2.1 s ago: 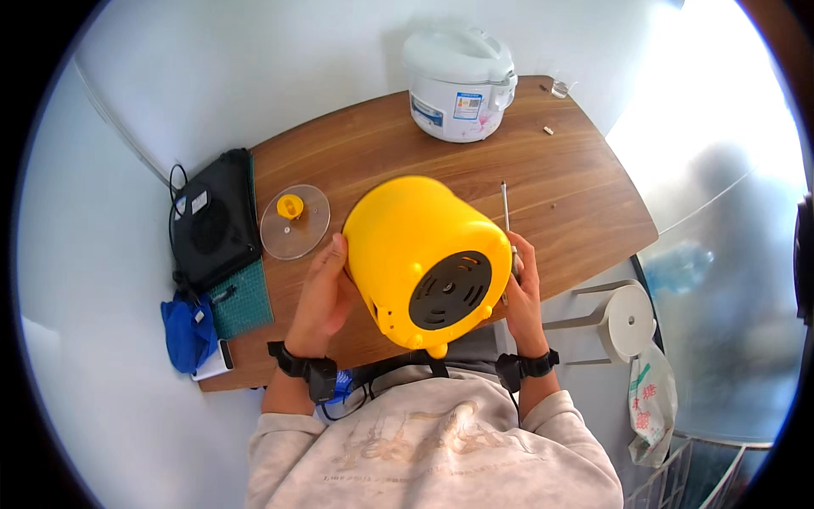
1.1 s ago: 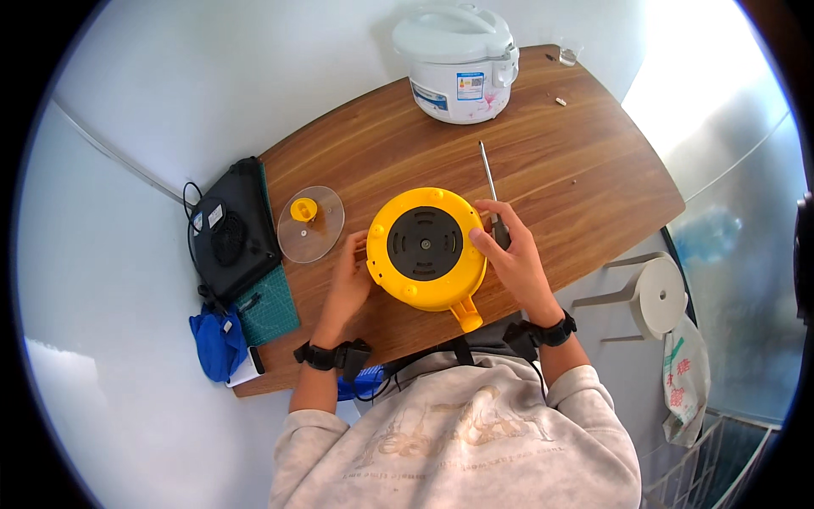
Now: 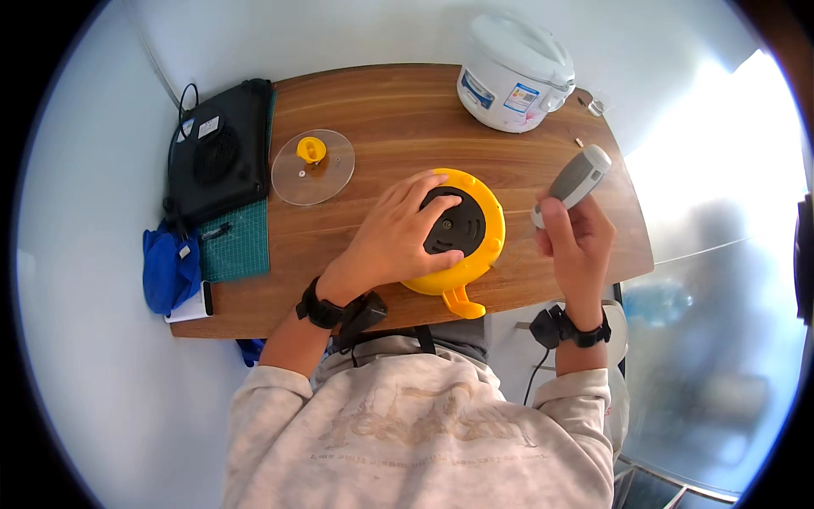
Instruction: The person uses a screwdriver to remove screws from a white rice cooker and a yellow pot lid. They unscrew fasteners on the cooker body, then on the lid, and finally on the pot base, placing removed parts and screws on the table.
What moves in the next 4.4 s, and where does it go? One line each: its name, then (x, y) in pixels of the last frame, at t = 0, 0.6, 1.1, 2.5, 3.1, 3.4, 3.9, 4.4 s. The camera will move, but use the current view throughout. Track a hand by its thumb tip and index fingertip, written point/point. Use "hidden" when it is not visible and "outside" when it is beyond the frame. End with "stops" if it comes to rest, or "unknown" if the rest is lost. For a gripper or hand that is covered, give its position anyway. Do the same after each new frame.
gray-handled screwdriver: (563, 193) (509, 171) (503, 177) (501, 174) (488, 172) (478, 172) (478, 179) (472, 182)
left hand: (453, 254)/(455, 199) (458, 256)/(452, 215) (459, 254)/(452, 214) (439, 225)/(450, 211) (441, 221)/(447, 213) stops
right hand: (545, 200)/(540, 200) (492, 178)/(495, 172) (493, 195)/(494, 177) (502, 171)/(513, 113) (511, 152)/(500, 110) (504, 158)/(485, 116) (509, 162)/(487, 135) (484, 170)/(470, 138)

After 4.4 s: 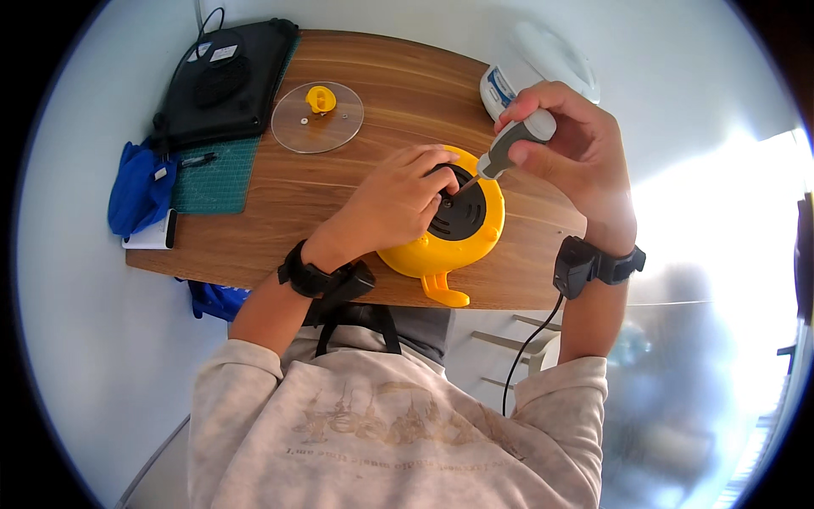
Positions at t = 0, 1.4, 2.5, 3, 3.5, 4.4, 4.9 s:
right hand: (512, 148)/(508, 114) (512, 86)/(518, 102) (467, 114)/(532, 112) (487, 125)/(553, 129) (526, 137)/(536, 105) (499, 138)/(522, 101) (495, 146)/(524, 115)

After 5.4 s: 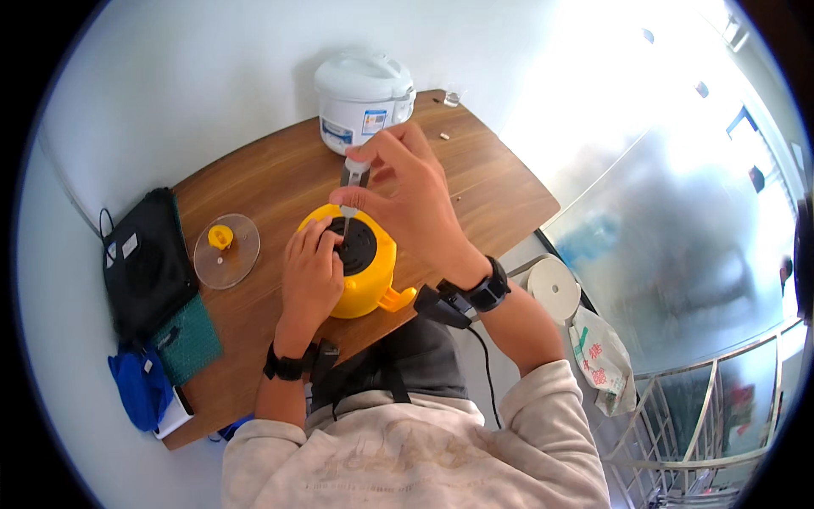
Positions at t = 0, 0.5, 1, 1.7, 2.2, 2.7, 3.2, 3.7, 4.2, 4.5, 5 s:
gray-handled screwdriver: (352, 192) (345, 189) (326, 190) (342, 193) (342, 196) (344, 191) (339, 192) (335, 198) (339, 200) stops
left hand: (332, 255)/(335, 242) (324, 259)/(326, 246) (331, 261)/(329, 244) (333, 259)/(337, 247) (333, 258)/(336, 245) (338, 257)/(339, 243) (338, 257)/(338, 243) (338, 256)/(338, 242) (337, 256)/(338, 243) (346, 259)/(336, 236) (352, 262)/(320, 223)
right hand: (340, 192)/(357, 161) (329, 191)/(340, 165) (310, 207)/(314, 173) (332, 199)/(333, 164) (330, 200)/(332, 165) (333, 196)/(339, 158) (334, 196)/(337, 158) (330, 204)/(336, 166) (329, 204)/(331, 166) (339, 194)/(327, 162) (339, 195)/(334, 162)

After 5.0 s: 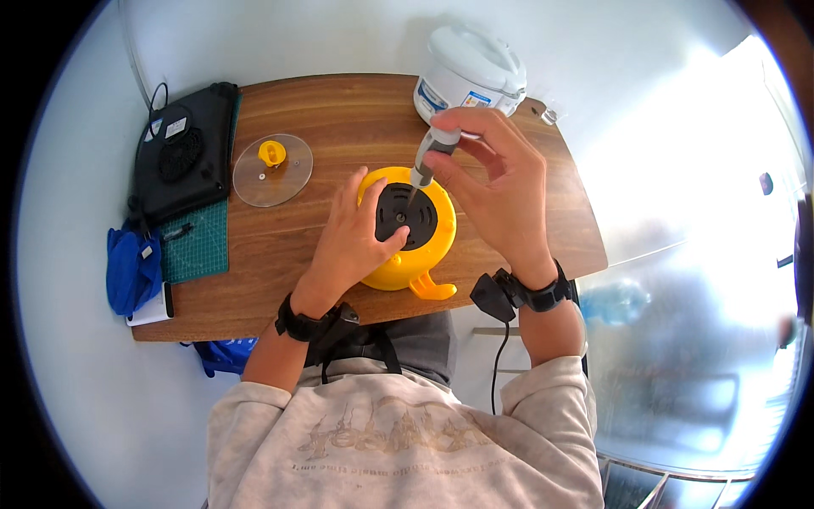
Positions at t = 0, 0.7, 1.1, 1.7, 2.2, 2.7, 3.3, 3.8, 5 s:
right hand: (427, 163)/(439, 126) (430, 158)/(440, 123) (430, 163)/(438, 131) (433, 160)/(443, 124) (428, 161)/(445, 124) (434, 163)/(435, 129) (435, 150)/(454, 115) (426, 168)/(439, 130) (421, 169)/(434, 122)

